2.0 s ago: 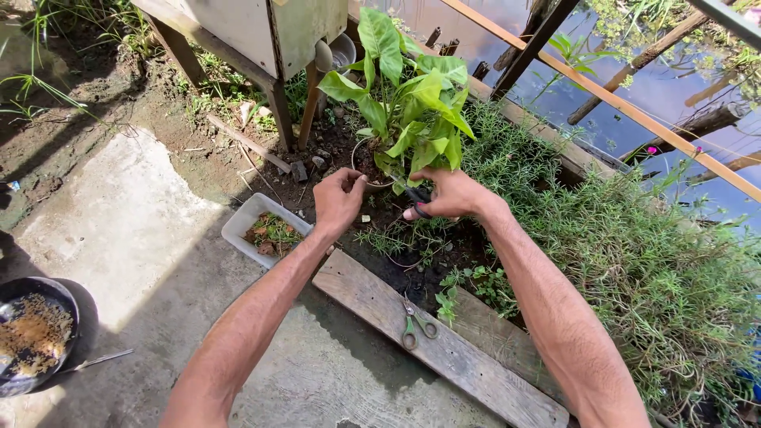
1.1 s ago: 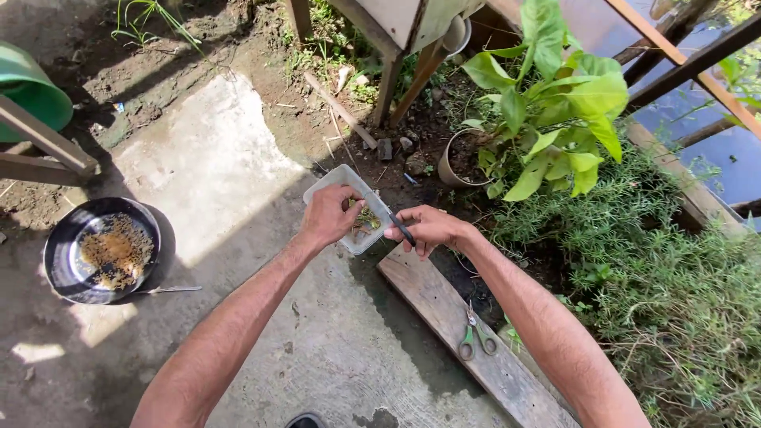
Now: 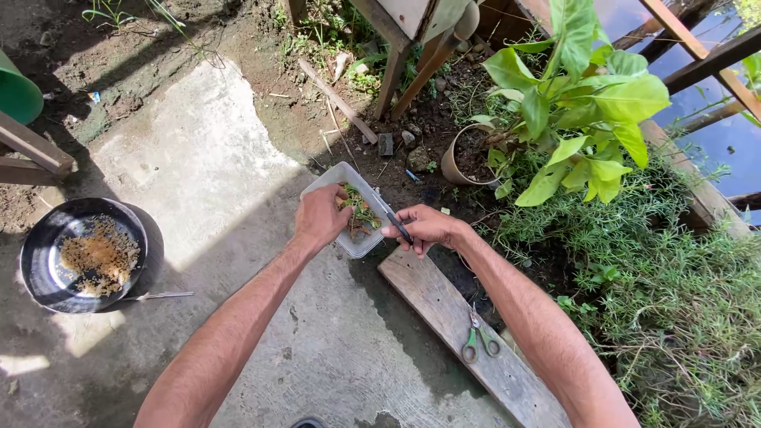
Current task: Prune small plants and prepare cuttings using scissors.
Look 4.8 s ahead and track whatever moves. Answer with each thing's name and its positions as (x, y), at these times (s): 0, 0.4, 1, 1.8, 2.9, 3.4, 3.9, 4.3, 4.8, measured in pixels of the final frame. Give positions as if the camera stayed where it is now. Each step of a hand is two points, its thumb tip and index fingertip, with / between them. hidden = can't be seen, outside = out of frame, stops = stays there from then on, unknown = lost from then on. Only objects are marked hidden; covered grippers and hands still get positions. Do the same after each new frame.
black and pink scissors: (395, 220) (426, 216) (687, 239) outside (734, 262) (726, 228) (738, 197) (756, 228) outside
left hand: (351, 209)/(342, 197) (418, 199)/(411, 202) (697, 196)/(666, 208) outside (730, 237)/(723, 220) (708, 175)/(642, 162) (755, 176)/(720, 178) (755, 198)/(724, 188) outside
right hand: (384, 230)/(394, 237) (417, 235)/(416, 229) (719, 271)/(664, 242) (760, 246)/(747, 229) (702, 279)/(712, 259) (721, 256)/(701, 231) outside/(723, 184) outside/(737, 203) outside

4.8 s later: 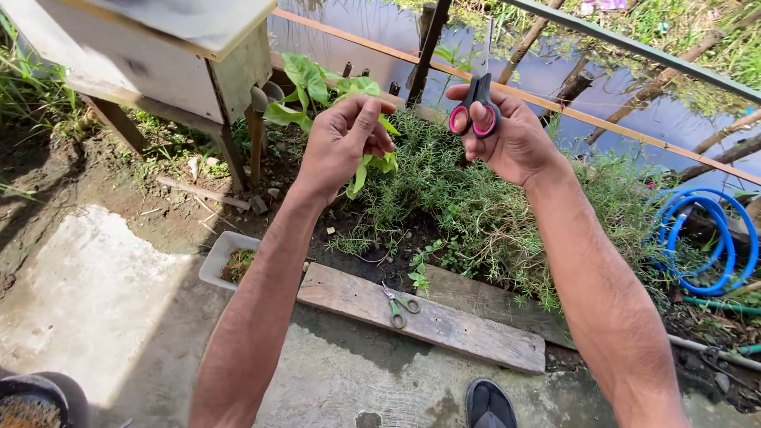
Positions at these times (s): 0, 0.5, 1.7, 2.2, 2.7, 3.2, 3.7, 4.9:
black and pink scissors: (480, 95) (531, 99) (636, 248) (672, 254) (739, 241) (744, 245) (716, 237) (673, 213)
left hand: (373, 102)/(390, 110) (454, 152)/(447, 133) (556, 221)/(545, 211) (571, 227)/(563, 219) (609, 226)/(604, 218) (646, 237)/(643, 221) (645, 205)/(642, 193) (649, 189)/(644, 186)
right hand: (482, 104)/(455, 94) (539, 120)/(506, 104) (634, 264)/(618, 254) (673, 267)/(656, 249) (739, 250)/(709, 236) (740, 255)/(715, 239) (708, 253)/(706, 238) (680, 231)/(685, 216)

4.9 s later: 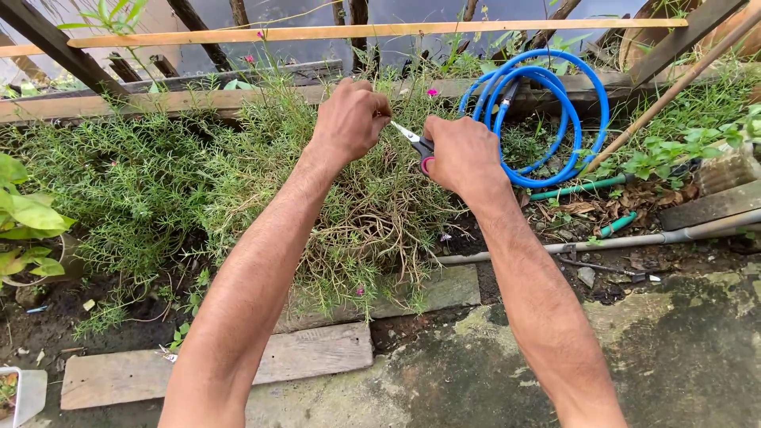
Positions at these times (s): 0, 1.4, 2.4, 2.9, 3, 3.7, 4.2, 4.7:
black and pink scissors: (417, 143) (128, 171) outside outside outside outside outside outside
small green sprig: hidden (62, 209) outside outside outside outside outside outside
left hand: (387, 119)/(383, 116) (58, 213)/(55, 202) outside outside outside outside outside outside
right hand: (429, 165)/(434, 141) (108, 225)/(130, 165) outside outside outside outside outside outside

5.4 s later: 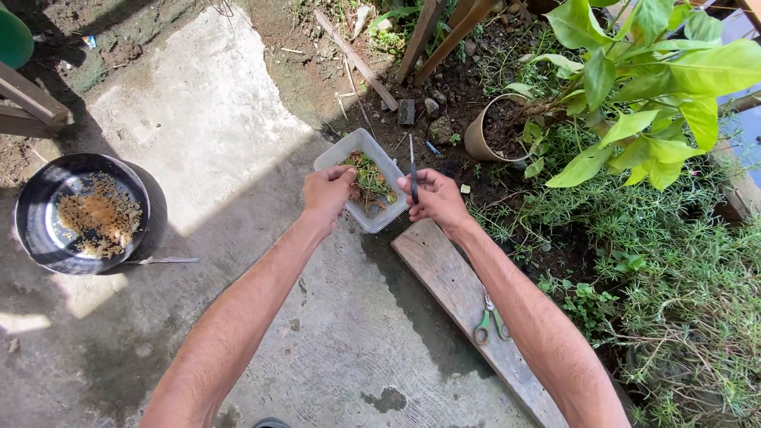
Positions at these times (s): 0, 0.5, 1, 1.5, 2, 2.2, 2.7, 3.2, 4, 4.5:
black and pink scissors: (414, 177) (413, 178) (438, 189) (513, 208) (681, 267) outside outside outside outside outside
clear plastic tub of clippings: (364, 181) (366, 179) (386, 178) (464, 206) (623, 249) (705, 276) outside outside outside outside
left hand: (351, 172)/(353, 171) (343, 190)/(332, 185) (355, 178)/(346, 171) (421, 186)/(414, 176) (569, 213)/(563, 201) (648, 233)/(641, 216) outside outside outside outside
right hand: (402, 182)/(405, 185) (412, 194)/(417, 174) (432, 203)/(436, 179) (501, 229)/(508, 202) (664, 282)/(666, 253) (746, 318)/(749, 288) outside outside outside outside

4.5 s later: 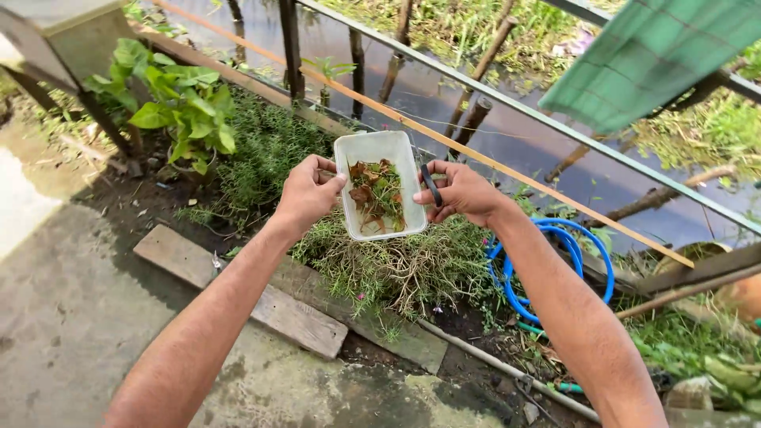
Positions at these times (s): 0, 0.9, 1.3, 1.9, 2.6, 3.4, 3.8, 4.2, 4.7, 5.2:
black and pink scissors: (428, 181) (273, 259) (284, 297) (328, 292) (340, 270) (336, 265) (327, 270) (328, 264) (326, 265) (333, 266)
clear plastic tub of clippings: (379, 185) (236, 271) (255, 308) (265, 313) stops
left hand: (344, 175)/(337, 170) (208, 271)/(202, 267) (233, 311)/(226, 304) (264, 270)/(256, 262) (309, 256)/(313, 251) (326, 247)/(330, 244) (312, 246)/(314, 248) (310, 248)/(311, 253) stops
right hand: (418, 200)/(422, 183) (264, 275)/(270, 263) (274, 312)/(283, 298) (317, 306)/(331, 296) (327, 280)/(337, 265) (325, 276)/(338, 255) (316, 277)/(323, 275) (318, 266)/(320, 270) (314, 263)/(321, 272) (323, 268)/(322, 273)

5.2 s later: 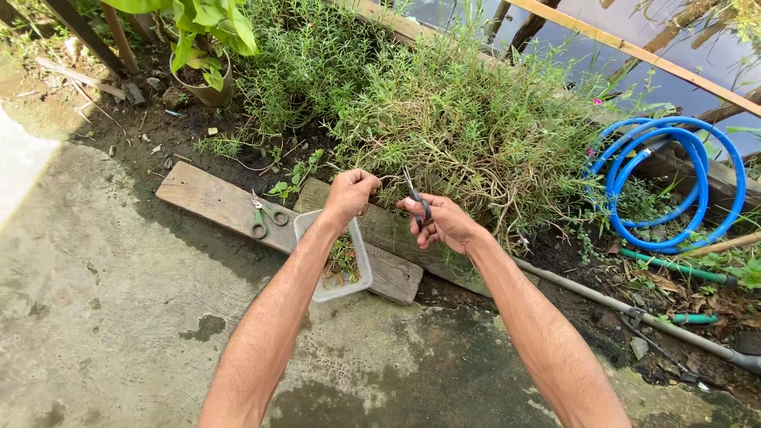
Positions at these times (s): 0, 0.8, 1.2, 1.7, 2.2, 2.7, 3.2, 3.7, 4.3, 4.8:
black and pink scissors: (416, 197) (424, 268) (371, 274) (342, 266) (352, 269) (353, 277) (353, 277) (371, 280) (492, 210) (472, 229)
thin pale stem cutting: (388, 177) (387, 200) (336, 222) (313, 242) (329, 249) (338, 256) (338, 258) hidden hidden hidden
left hand: (376, 180)/(377, 187) (375, 217)/(370, 206) (326, 240)/(319, 239) (302, 255)/(301, 257) (320, 262)/(317, 260) (329, 264)/(327, 261) (330, 265)/(327, 260) (331, 259)/(321, 244) (344, 203)/(334, 192) (471, 224)/(464, 220)
right hand: (409, 200)/(400, 205) (411, 281)/(405, 265) (360, 288)/(362, 278) (334, 279)/(338, 277) (346, 283)/(351, 283) (345, 288)/(352, 289) (344, 288)/(353, 292) (362, 289)/(364, 288) (474, 229)/(485, 205) (478, 252)/(504, 260)

